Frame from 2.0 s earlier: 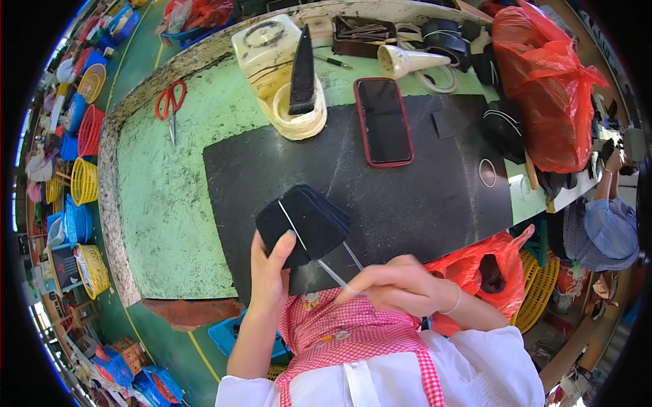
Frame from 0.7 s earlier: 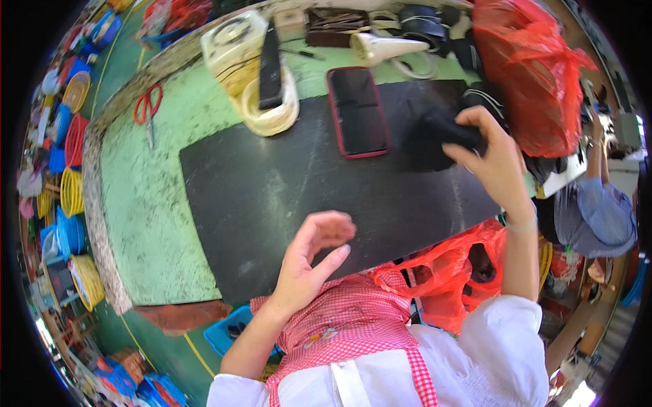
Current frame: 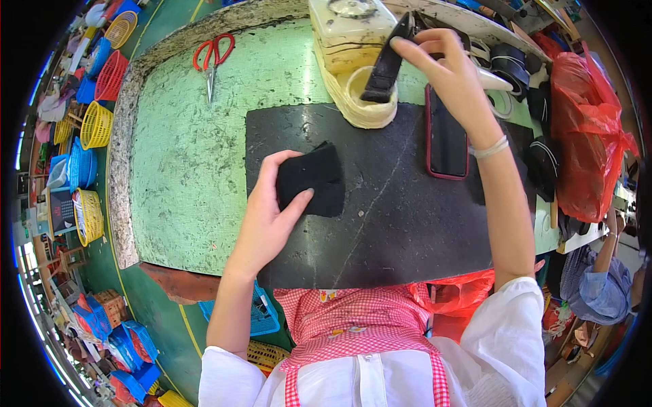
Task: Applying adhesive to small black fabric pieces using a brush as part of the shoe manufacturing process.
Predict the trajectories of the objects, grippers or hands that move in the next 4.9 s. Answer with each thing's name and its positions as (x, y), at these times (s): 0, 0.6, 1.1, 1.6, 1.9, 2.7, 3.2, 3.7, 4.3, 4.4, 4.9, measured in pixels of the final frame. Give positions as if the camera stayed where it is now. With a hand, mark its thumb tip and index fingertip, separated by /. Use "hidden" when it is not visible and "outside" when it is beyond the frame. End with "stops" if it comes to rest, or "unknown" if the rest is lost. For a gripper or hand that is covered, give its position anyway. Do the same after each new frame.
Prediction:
black glue brush: (388, 59) (387, 74) (372, 128) (348, 183) (388, 187) (392, 118) (360, 154) (408, 168) (369, 159) (347, 174) (400, 164)
notched black fabric piece: hidden hidden hidden (319, 179) (315, 184) (243, 82) stops
notched black fabric piece: hidden hidden hidden hidden hidden hidden (319, 183) (221, 113) stops
left hand: (311, 196)/(297, 158) (277, 183)/(278, 167) (294, 184)/(293, 167) (294, 180)/(292, 167) (289, 178)/(287, 165) (297, 187)/(296, 163) (298, 185)/(299, 164) (210, 118)/(207, 110) (296, 183)/(295, 163) (296, 183)/(295, 166) (220, 170)/(213, 158)
right hand: (410, 53)/(421, 51) (396, 78)/(401, 64) (380, 135)/(387, 114) (366, 194)/(358, 184) (392, 195)/(397, 179) (399, 117)/(408, 114) (357, 169)/(361, 158) (416, 166)/(417, 152) (362, 191)/(353, 178) (368, 190)/(357, 180) (398, 172)/(404, 159)

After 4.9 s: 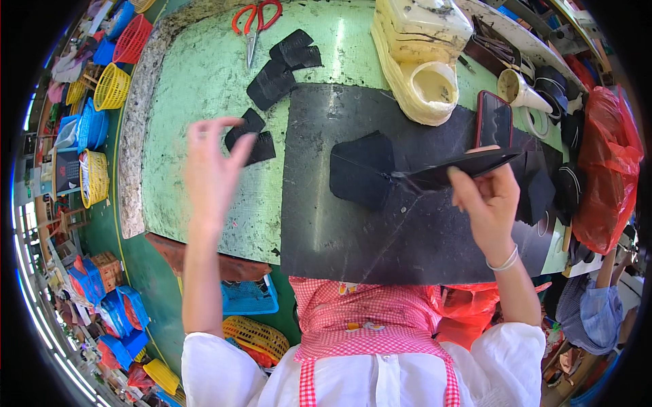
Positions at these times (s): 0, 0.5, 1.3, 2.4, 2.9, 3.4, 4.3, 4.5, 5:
black glue brush: (456, 169) (410, 165) (400, 174) (485, 110) (397, 185) (453, 178) (463, 166) (455, 86) (391, 179)
notched black fabric piece: hidden hidden hidden hidden hidden hidden (275, 116) (217, 108) (217, 108)
left hand: (249, 143)/(242, 129) (334, 173)/(336, 148) (323, 178)/(322, 147) (333, 171)/(332, 147) (335, 173)/(336, 156) (286, 122)/(282, 104) (252, 127)/(246, 116) (228, 111)/(218, 92) (336, 175)/(341, 151)
right hand: (447, 175)/(455, 163) (411, 182)/(400, 171) (412, 179)/(398, 168) (485, 108)/(489, 115) (412, 204)/(402, 185) (438, 185)/(439, 176) (446, 173)/(446, 163) (464, 90)/(482, 108) (397, 185)/(395, 173)

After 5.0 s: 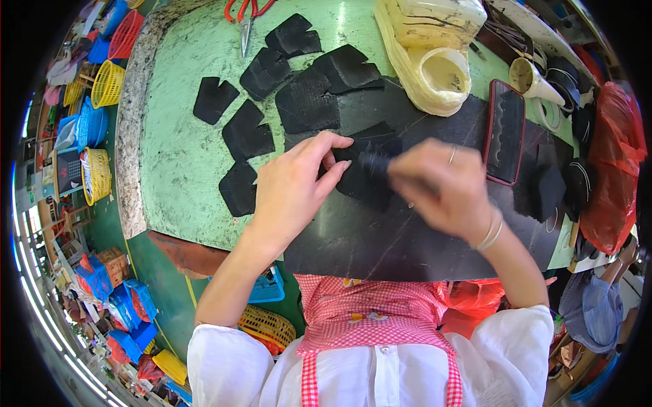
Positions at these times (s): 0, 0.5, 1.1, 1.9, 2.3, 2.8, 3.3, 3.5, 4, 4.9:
black glue brush: (397, 173) (437, 191) (395, 204) (498, 66) (424, 132) (409, 228) (421, 165) (390, 216) (451, 165) (426, 134)
notched black fabric piece: (367, 165) (330, 154) (198, 160) stops
notched black fabric piece: hidden hidden hidden hidden (366, 165) (368, 164) (219, 72) stops
notched black fabric piece: hidden hidden hidden hidden hidden hidden (367, 168) (367, 168) (342, 151) (168, 120)
left hand: (340, 167)/(345, 142) (289, 161)/(284, 146) (345, 171)/(347, 142) (248, 189)/(238, 167) (342, 168)/(350, 141) (339, 155)/(339, 139) (326, 153)/(329, 127) (343, 167)/(348, 146) (293, 143)/(290, 128) (340, 167)/(343, 141)
right hand: (403, 179)/(401, 167) (424, 203)/(426, 191) (416, 204)/(394, 196) (481, 76)/(487, 76) (405, 160)/(410, 149) (417, 231)/(403, 226) (422, 171)/(415, 155) (410, 213)/(391, 208) (434, 170)/(435, 156) (409, 148)/(417, 136)

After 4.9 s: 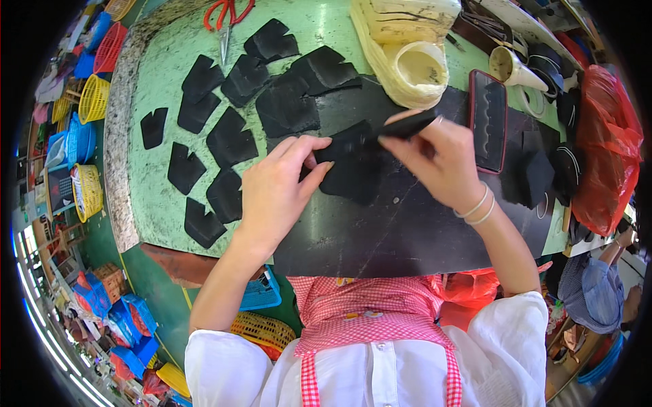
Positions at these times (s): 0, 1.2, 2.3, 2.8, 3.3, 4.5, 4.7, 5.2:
black glue brush: (405, 126) (475, 62) (431, 148) (382, 156) (462, 58) (476, 52) (448, 53) (448, 53)
notched black fabric piece: hidden hidden hidden hidden hidden (234, 130) (229, 132) (216, 138)
left hand: (322, 166)/(323, 140) (290, 163)/(292, 135) (249, 207)/(242, 182) (323, 164)/(322, 143) (227, 165)/(216, 149) (217, 149)/(210, 142) (183, 151)/(173, 134) (348, 176)/(362, 162)
right hand: (389, 141)/(396, 128) (479, 60)/(484, 68) (425, 149)/(425, 138) (406, 170)/(385, 159) (454, 70)/(473, 78) (471, 46)/(481, 45) (496, 56)/(500, 68) (527, 171)/(540, 161)

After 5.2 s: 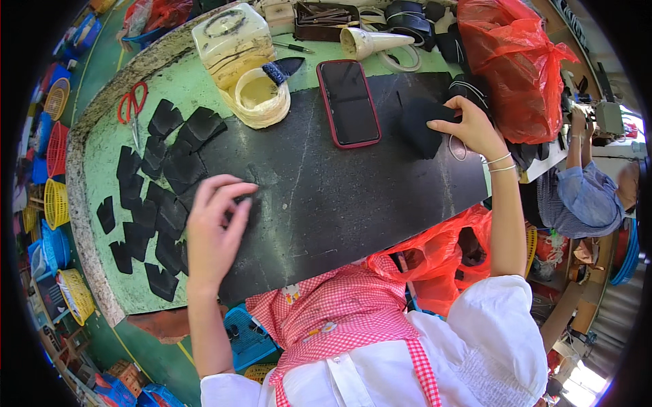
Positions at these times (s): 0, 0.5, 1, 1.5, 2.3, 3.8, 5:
black glue brush: (282, 69) (282, 69) (282, 69) (275, 79) (262, 194) (306, 203) (327, 175)
stack of black fabric pieces: (423, 126) (316, 219) (230, 201) (228, 206) stops
left hand: (245, 204)/(249, 188) (304, 230)/(292, 175) (229, 207)/(221, 178) (214, 215)/(206, 191) (223, 208)/(217, 191) (215, 226)/(208, 213) (165, 240)/(158, 230)
right hand: (431, 126)/(445, 109) (349, 197)/(344, 166) (305, 45)/(306, 52) (280, 82)/(287, 67) (289, 201)/(269, 202) (302, 214)/(293, 208) (314, 187)/(308, 183)

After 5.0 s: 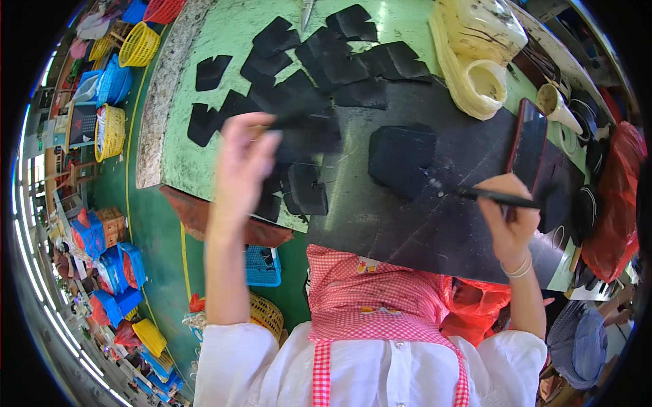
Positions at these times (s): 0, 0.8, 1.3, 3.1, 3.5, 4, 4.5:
black glue brush: (494, 196) (409, 212) (458, 184) (426, 165) (410, 231) (497, 86) (419, 164)
notched black fabric piece: (304, 130) (257, 141) stops
notched black fabric piece: hidden (396, 157) (394, 156) (296, 85) stops
notched black fabric piece: hidden hidden hidden (394, 165) (399, 158) (328, 114) (255, 78)
left hand: (278, 139)/(272, 123) (372, 148)/(375, 128) (368, 142)/(367, 134) (370, 157)/(377, 132) (374, 151)/(377, 136) (276, 99)/(270, 85) (371, 155)/(375, 132)
right hand: (474, 197)/(475, 190) (423, 222)/(411, 213) (439, 185)/(441, 171) (435, 182)/(430, 170) (432, 229)/(415, 221) (499, 88)/(508, 92) (425, 169)/(429, 158)

